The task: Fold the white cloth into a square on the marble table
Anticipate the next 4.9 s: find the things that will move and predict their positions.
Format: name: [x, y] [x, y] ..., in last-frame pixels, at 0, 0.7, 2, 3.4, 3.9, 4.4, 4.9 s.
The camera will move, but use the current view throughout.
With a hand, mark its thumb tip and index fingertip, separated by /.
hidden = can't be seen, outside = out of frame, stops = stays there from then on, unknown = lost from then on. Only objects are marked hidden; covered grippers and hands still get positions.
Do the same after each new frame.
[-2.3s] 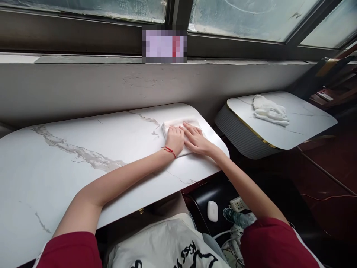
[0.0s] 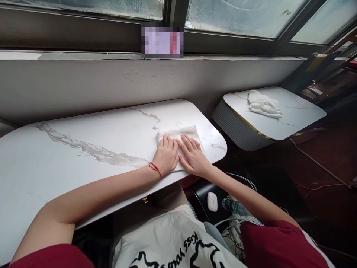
folded white cloth: [179, 147] [150, 122] [142, 144] [94, 129] [94, 129] [96, 139] [91, 175]
left hand: [177, 153]/[174, 140] [150, 126]/[147, 118] [137, 149]/[136, 137] [91, 136]/[87, 127] [90, 136]/[85, 127] [83, 140]/[84, 139] [65, 179]/[72, 160]
right hand: [178, 156]/[175, 139] [152, 128]/[149, 118] [139, 152]/[138, 137] [95, 131]/[88, 124] [93, 130]/[86, 125] [88, 137]/[93, 138] [77, 173]/[85, 175]

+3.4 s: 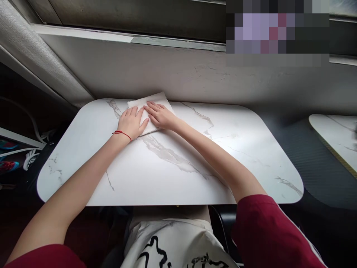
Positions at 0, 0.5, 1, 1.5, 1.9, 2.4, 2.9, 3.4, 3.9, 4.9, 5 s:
folded white cloth: [150, 113] [150, 113] [149, 123] [142, 158] [135, 190] [118, 169] [117, 119] [109, 111] [108, 115] [87, 176] [92, 168]
left hand: [147, 119]/[144, 109] [146, 119]/[143, 109] [141, 121]/[140, 121] [124, 154]/[131, 138] [114, 185]/[114, 165] [109, 170]/[93, 156] [108, 117]/[103, 108] [100, 108]/[95, 102] [98, 114]/[93, 107] [82, 184]/[63, 173] [87, 172]/[71, 162]
right hand: [150, 115]/[145, 107] [149, 114]/[143, 107] [145, 120]/[146, 121] [132, 151]/[136, 154] [121, 184]/[123, 180] [113, 177]/[105, 160] [111, 123]/[108, 111] [103, 112]/[100, 105] [103, 118]/[99, 110] [87, 189]/[74, 174] [92, 178]/[79, 164]

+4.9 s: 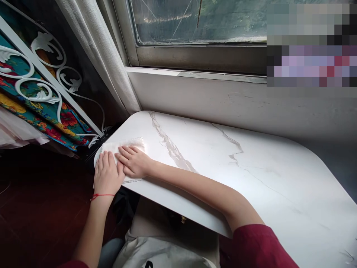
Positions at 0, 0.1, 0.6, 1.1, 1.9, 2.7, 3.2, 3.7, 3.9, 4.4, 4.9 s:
folded white cloth: [123, 159] [127, 155] [165, 125] [174, 123] [159, 177] [183, 138] [196, 128] [195, 127] [196, 131] [199, 187] [218, 170]
left hand: [118, 162]/[111, 152] [124, 156]/[117, 146] [160, 124]/[157, 117] [167, 121]/[166, 115] [151, 177]/[150, 161] [178, 136]/[173, 126] [192, 125]/[187, 118] [193, 125]/[193, 116] [192, 130]/[193, 121] [198, 187]/[199, 166] [219, 172]/[220, 153]
right hand: [120, 168]/[116, 154] [125, 161]/[121, 149] [162, 127]/[161, 119] [170, 125]/[168, 118] [153, 188]/[152, 166] [180, 142]/[177, 132] [193, 130]/[191, 122] [196, 129]/[192, 121] [195, 135]/[192, 125] [203, 197]/[196, 172] [221, 177]/[213, 160]

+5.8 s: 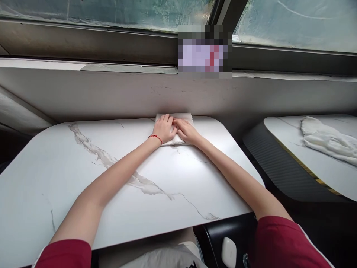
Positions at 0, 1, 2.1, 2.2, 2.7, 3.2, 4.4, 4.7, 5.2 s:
folded white cloth: [173, 129] [179, 136] [232, 190] [234, 181] [229, 148] [209, 128] [210, 178] [206, 187] [178, 139]
left hand: [175, 127]/[174, 122] [177, 133]/[175, 124] [236, 225]/[237, 185] [235, 209]/[237, 176] [228, 167]/[229, 147] [209, 140]/[207, 125] [216, 204]/[216, 173] [206, 222]/[209, 190] [177, 155]/[176, 137]
right hand: [178, 129]/[169, 124] [183, 130]/[179, 134] [229, 189]/[229, 166] [229, 178]/[228, 157] [225, 147]/[223, 134] [204, 125]/[205, 117] [214, 177]/[212, 156] [204, 189]/[203, 167] [172, 138]/[171, 128]

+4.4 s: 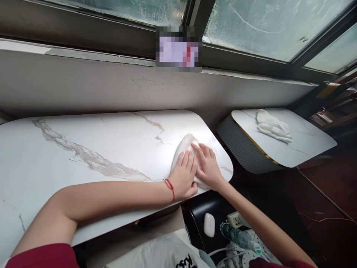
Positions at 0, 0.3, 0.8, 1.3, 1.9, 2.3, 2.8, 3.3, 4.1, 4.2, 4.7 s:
folded white cloth: [190, 163] [187, 170] [161, 131] [148, 124] [148, 125] [147, 139] [104, 201] [97, 209] [103, 174] [103, 158] [72, 134]
left hand: [196, 184]/[195, 158] [188, 199]/[189, 172] [160, 146]/[159, 130] [147, 135]/[146, 122] [147, 135]/[147, 122] [133, 148]/[137, 134] [93, 205]/[99, 183] [98, 207]/[92, 185] [97, 172]/[96, 151] [99, 158]/[99, 141] [68, 136]/[66, 125]
right hand: [194, 162]/[191, 144] [185, 172]/[184, 153] [155, 131]/[154, 122] [143, 121]/[142, 115] [143, 122]/[142, 115] [132, 135]/[141, 127] [107, 205]/[108, 193] [107, 215]/[86, 202] [102, 182]/[92, 164] [101, 165]/[94, 151] [72, 138]/[63, 130]

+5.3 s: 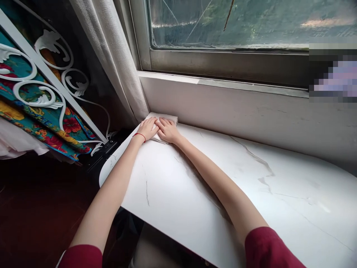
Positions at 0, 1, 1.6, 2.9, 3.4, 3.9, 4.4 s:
folded white cloth: [160, 127] [162, 129] [138, 153] [164, 144] [175, 133] stops
left hand: [158, 126]/[158, 120] [158, 128]/[158, 122] [134, 155]/[134, 144] [158, 145]/[157, 135] [170, 135]/[172, 126] stops
right hand: [158, 129]/[155, 121] [159, 132]/[156, 124] [135, 159]/[133, 147] [161, 147]/[158, 139] [172, 136]/[170, 128] stops

